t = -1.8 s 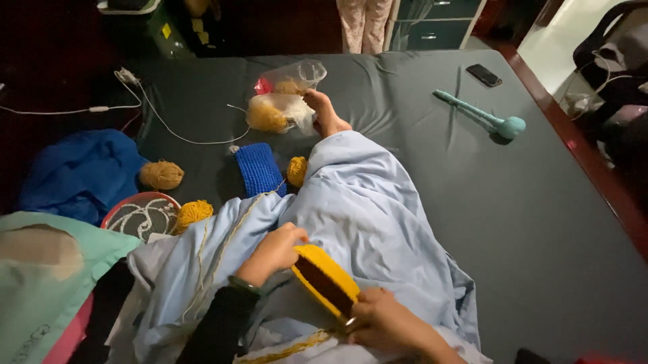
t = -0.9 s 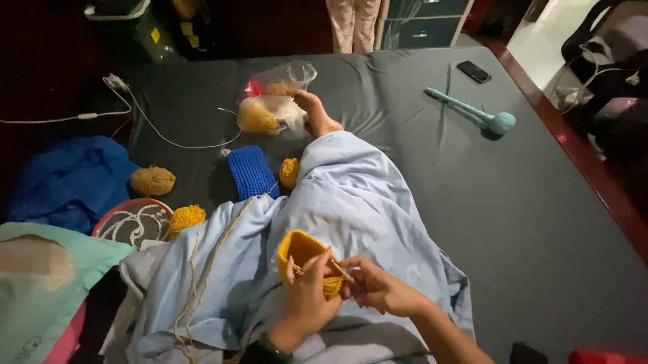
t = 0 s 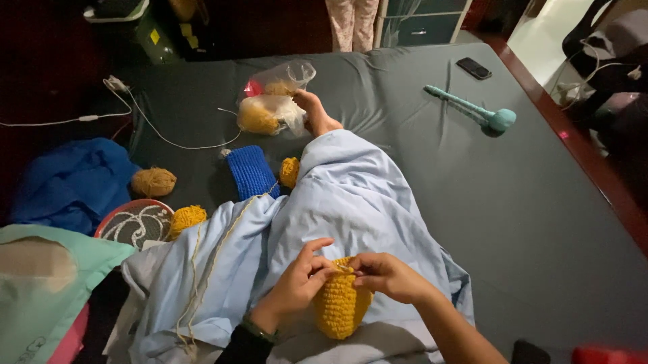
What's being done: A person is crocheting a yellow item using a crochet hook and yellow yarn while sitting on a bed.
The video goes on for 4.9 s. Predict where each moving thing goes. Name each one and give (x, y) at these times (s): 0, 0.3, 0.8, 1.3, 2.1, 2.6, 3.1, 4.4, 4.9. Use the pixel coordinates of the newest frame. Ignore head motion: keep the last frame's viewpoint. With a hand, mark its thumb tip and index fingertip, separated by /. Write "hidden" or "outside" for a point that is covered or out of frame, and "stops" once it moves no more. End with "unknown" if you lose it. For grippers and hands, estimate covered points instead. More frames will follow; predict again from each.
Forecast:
yellow crocheted pouch: (341, 300) (345, 295) (349, 279) (349, 282) (341, 296) (352, 293) (334, 234) (329, 233) (326, 240)
crochet hook with pink handle: (346, 270) (359, 262) (371, 253) (368, 274) (343, 291) (343, 276) (356, 181) (360, 202) (363, 215)
left hand: (331, 271)/(333, 242) (316, 265)/(325, 251) (365, 310)/(327, 258) (337, 307)/(336, 271) (334, 301)/(324, 252) (331, 274)/(334, 241) (324, 266)/(315, 239) (307, 244)/(302, 239) (299, 240)/(290, 234)
right hand: (354, 282)/(352, 278) (359, 279)/(359, 278) (367, 265)/(378, 269) (366, 289)/(369, 285) (349, 296)/(352, 277) (357, 273)/(360, 274) (341, 199)/(355, 198) (355, 209)/(359, 207) (359, 234)/(357, 219)

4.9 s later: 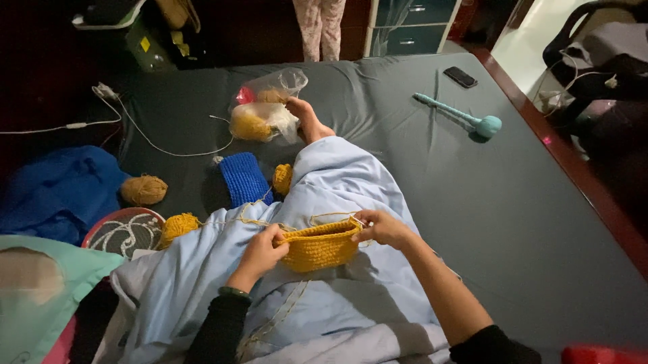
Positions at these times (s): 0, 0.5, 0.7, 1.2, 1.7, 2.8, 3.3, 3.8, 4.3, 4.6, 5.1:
yellow crocheted pouch: (321, 247) (321, 259) (322, 265) (323, 272) (328, 283) (332, 268) (334, 278) (334, 277) (322, 235) (319, 236) (320, 241)
crochet hook with pink handle: (357, 220) (360, 231) (361, 234) (360, 249) (355, 286) (375, 234) (368, 227) (363, 221) (358, 216) (357, 215) (358, 221)
left hand: (293, 247)/(285, 241) (289, 252)/(294, 239) (289, 254)/(296, 252) (287, 259)/(299, 252) (289, 266)/(308, 269) (290, 252)/(298, 248) (289, 251)/(297, 227) (294, 259)/(297, 244) (288, 228)/(293, 222) (283, 225)/(289, 221) (285, 229)/(288, 226)
right hand: (353, 240)/(351, 225) (356, 240)/(354, 236) (357, 243)/(355, 242) (361, 261)/(352, 252) (367, 290)/(349, 295) (381, 249)/(372, 246) (384, 252)/(371, 255) (382, 256)/(373, 255) (357, 224)/(355, 220) (355, 222)/(351, 217) (355, 229)/(353, 224)

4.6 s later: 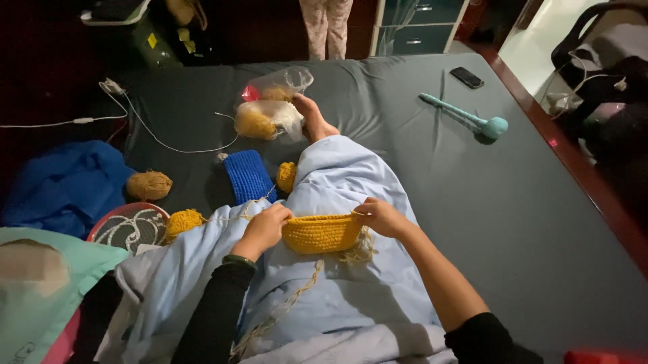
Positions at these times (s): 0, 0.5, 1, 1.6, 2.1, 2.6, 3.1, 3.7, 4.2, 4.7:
yellow crocheted pouch: (322, 234) (323, 238) (322, 239) (337, 252) (349, 281) (341, 274) (349, 295) (349, 298) (342, 287) (331, 286)
crochet hook with pink handle: (359, 213) (360, 219) (359, 222) (365, 221) (347, 246) (353, 266) (344, 290) (354, 293) (339, 255) (330, 254)
left hand: (286, 222)/(292, 218) (288, 225)/(291, 223) (286, 228)/(290, 226) (326, 290)/(332, 288) (383, 339)/(384, 328) (355, 314)/(330, 299) (344, 302)/(326, 267) (312, 324)/(330, 319) (336, 280)/(332, 241) (325, 268)/(334, 257)
right hand: (358, 220)/(354, 215) (358, 227)/(355, 222) (356, 230)/(355, 227) (366, 226)/(373, 222) (362, 253)/(359, 251) (361, 270)/(357, 268) (356, 295)/(352, 290) (367, 301)/(357, 288) (346, 265)/(342, 246) (345, 261)/(338, 247)

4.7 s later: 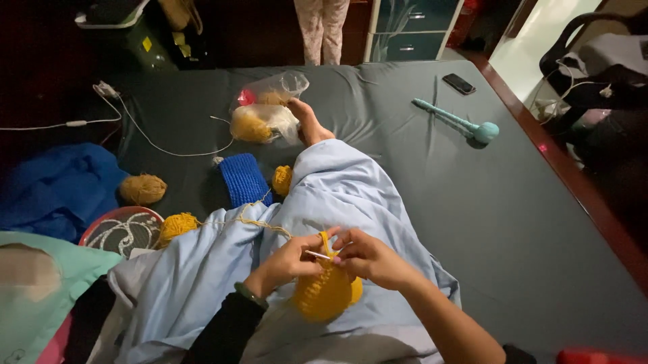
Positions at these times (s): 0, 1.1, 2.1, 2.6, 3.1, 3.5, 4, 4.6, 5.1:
yellow crocheted pouch: (327, 289) (331, 302) (335, 309) (343, 311) (342, 298) (339, 294) (339, 297) (351, 297) (350, 293)
crochet hook with pink handle: (326, 257) (343, 274) (347, 299) (358, 305) (359, 299) (359, 294) (359, 290) hidden hidden
left hand: (321, 271)/(330, 260) (334, 288)/(328, 282) (339, 304)/(341, 302) (351, 309)/(363, 277) (355, 303)/(355, 263) (358, 302)/(352, 267) (364, 304)/(352, 266) (348, 303)/(363, 278) (356, 311)/(362, 299)
right hand: (341, 264)/(334, 250) (351, 284)/(340, 275) (375, 297)/(352, 296) (399, 306)/(360, 303) (391, 317)/(362, 298) (384, 316)/(364, 297) (375, 306)/(371, 304) (395, 310)/(368, 297) (388, 317)/(366, 308)

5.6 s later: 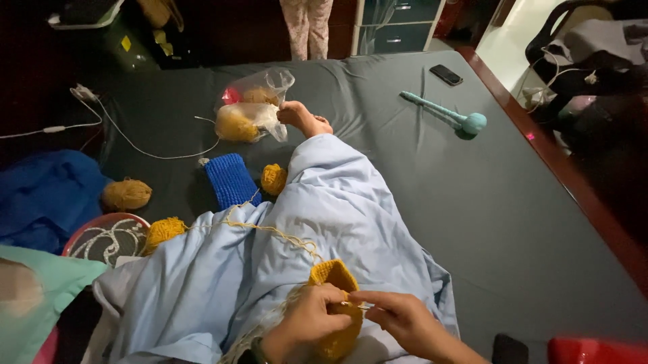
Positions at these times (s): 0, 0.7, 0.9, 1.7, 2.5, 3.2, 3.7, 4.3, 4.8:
yellow crocheted pouch: (336, 307) (340, 307) (340, 301) (337, 324) (331, 326) (341, 320) (339, 303) (268, 278) (262, 293)
crochet hook with pink handle: (357, 306) (356, 306) (363, 306) (370, 302) (374, 316) (356, 299) (348, 290) (323, 319) (299, 347)
left hand: (349, 316)/(343, 315) (348, 314)/(350, 293) (352, 311)/(354, 281) (350, 314)/(340, 303) (340, 322)/(358, 300) (344, 318)/(348, 308) (334, 305)/(350, 286) (278, 319)/(287, 299) (291, 343)/(294, 331)
right hand: (368, 314)/(351, 298) (369, 312)/(348, 302) (370, 309)/(356, 308) (378, 307)/(379, 299) (387, 318)/(388, 321) (378, 309)/(360, 299) (373, 300)/(349, 288) (305, 324)/(291, 308) (301, 348)/(302, 336)

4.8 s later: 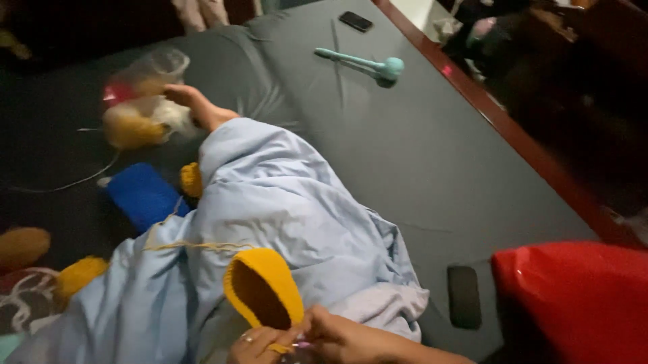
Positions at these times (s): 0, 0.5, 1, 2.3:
yellow crocheted pouch: (264, 291) (327, 282) (320, 284) (309, 294)
crochet hook with pink handle: (302, 345) (355, 333) (370, 343) (358, 334)
left hand: (294, 341)/(298, 329) (343, 334)/(347, 330) (343, 334)/(343, 328) (353, 328)/(348, 333)
right hand: (304, 346)/(305, 334) (375, 336)/(357, 329) (349, 288)/(347, 259) (338, 287)/(346, 292)

